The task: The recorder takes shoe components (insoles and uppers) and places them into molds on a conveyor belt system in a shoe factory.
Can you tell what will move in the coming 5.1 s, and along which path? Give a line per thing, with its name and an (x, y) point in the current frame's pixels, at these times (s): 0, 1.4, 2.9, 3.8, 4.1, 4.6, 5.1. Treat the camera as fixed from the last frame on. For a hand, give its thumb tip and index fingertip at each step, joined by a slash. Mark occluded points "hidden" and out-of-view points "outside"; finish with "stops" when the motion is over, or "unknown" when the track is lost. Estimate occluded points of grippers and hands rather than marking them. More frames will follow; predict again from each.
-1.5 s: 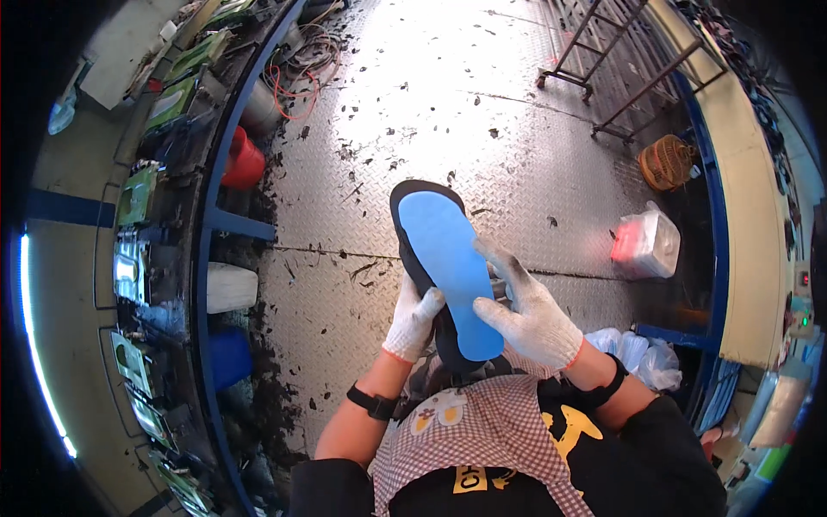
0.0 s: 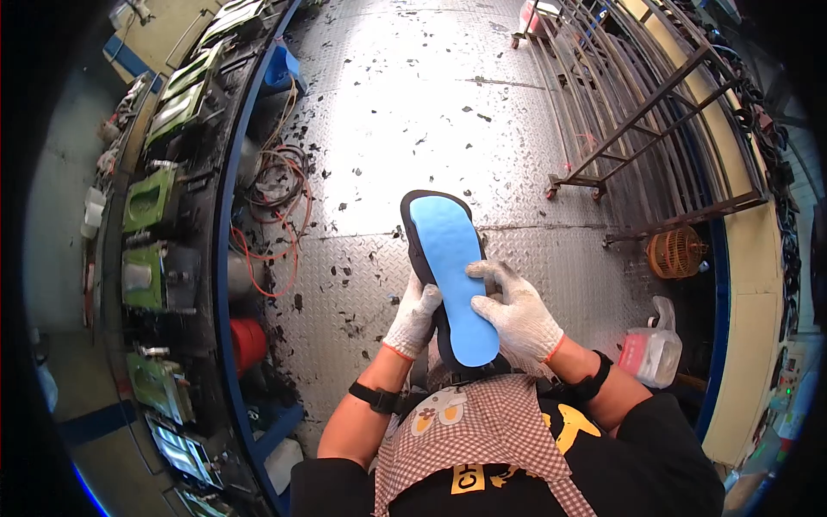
brown strap sandal with blue and black sole: (451, 278) (450, 28) outside outside outside outside outside
left hand: (439, 288)/(436, 258) (444, 54)/(456, 53) outside outside outside outside outside
right hand: (478, 303)/(472, 273) outside outside outside outside outside outside

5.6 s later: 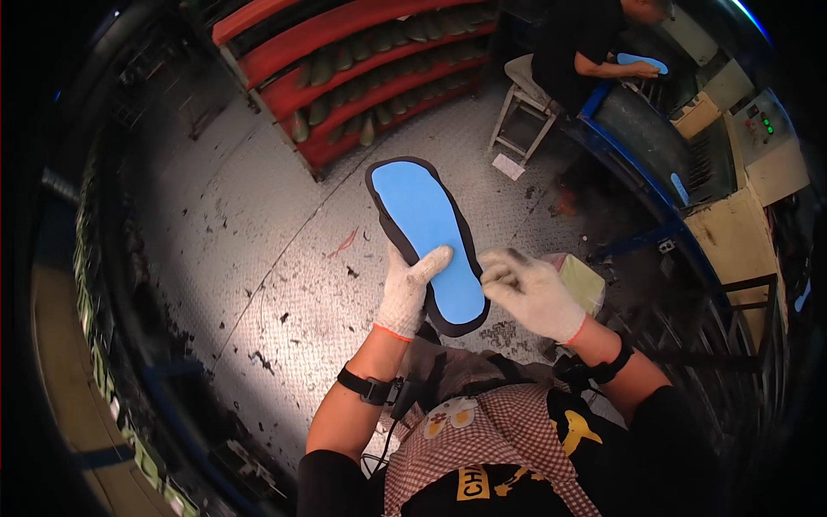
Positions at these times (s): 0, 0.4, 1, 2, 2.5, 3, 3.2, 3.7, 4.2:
brown strap sandal with blue and black sole: (425, 243) (385, 163) (407, 71) outside outside outside outside outside outside
left hand: (449, 251)/(424, 224) (399, 164)/(391, 151) (430, 74)/(408, 72) outside outside outside outside outside outside
right hand: (489, 288)/(484, 263) (434, 205)/(430, 181) (445, 86)/(439, 76) outside outside outside outside outside outside

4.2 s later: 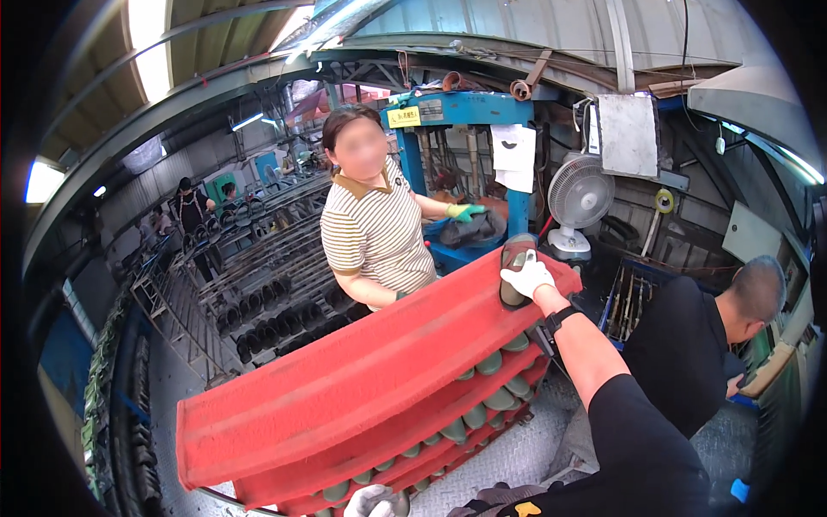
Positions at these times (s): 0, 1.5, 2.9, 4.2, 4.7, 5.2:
brown strap sandal with blue and black sole: (517, 271) (509, 244) stops
olive green shoe last: (516, 273) (506, 244) stops
left hand: (389, 502)/(384, 488) (327, 417)/(316, 399) (288, 411)/(277, 399) (294, 398)/(279, 386) (286, 404)/(273, 388) (284, 405)/(271, 388)
right hand: (502, 275)/(533, 249) (534, 247)/(535, 251) (531, 242)/(529, 238) stops

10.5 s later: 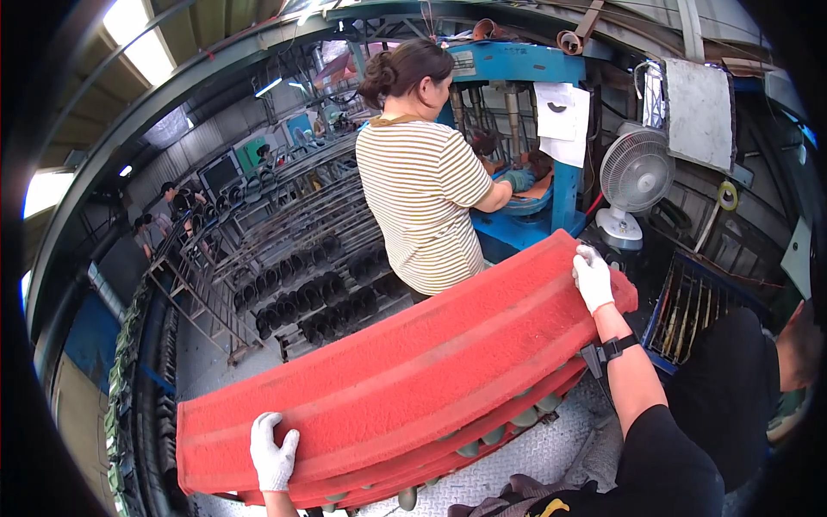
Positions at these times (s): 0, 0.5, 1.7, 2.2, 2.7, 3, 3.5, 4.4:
brown strap sandal with blue and black sole: (534, 168) (534, 168) (453, 344) (419, 373) outside outside hidden hidden
olive green shoe last: hidden hidden (452, 337) (422, 364) outside outside hidden hidden
left hand: (294, 437)/(278, 420) (294, 436)/(279, 420) (467, 400)/(423, 361) (391, 433)/(360, 398) outside unknown
right hand: (576, 258)/(576, 248) (578, 256)/(577, 247) (485, 316)/(485, 294) (456, 323)/(436, 299) outside outside unknown

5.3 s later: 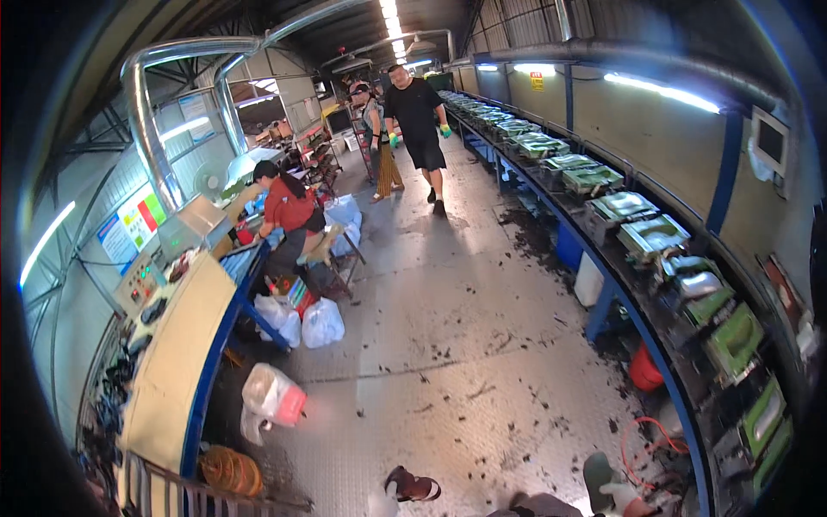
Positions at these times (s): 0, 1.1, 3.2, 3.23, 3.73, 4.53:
brown strap sandal with blue and black sole: (413, 486) (439, 176) (393, 106) (392, 106) (381, 110) (385, 103)
olive green shoe last: (600, 481) (491, 187) (414, 115) (410, 114) (387, 96) hidden
left hand: (394, 484)/(387, 484) (432, 173)/(431, 176) (391, 105)/(392, 104) (390, 106)/(391, 105) (378, 111)/(379, 110) (381, 105)/(379, 106)
right hand: (601, 491)/(598, 486) (494, 188)/(494, 190) (416, 114)/(416, 116) (413, 113)/(412, 115) (389, 95)/(387, 96) (388, 108)/(387, 111)

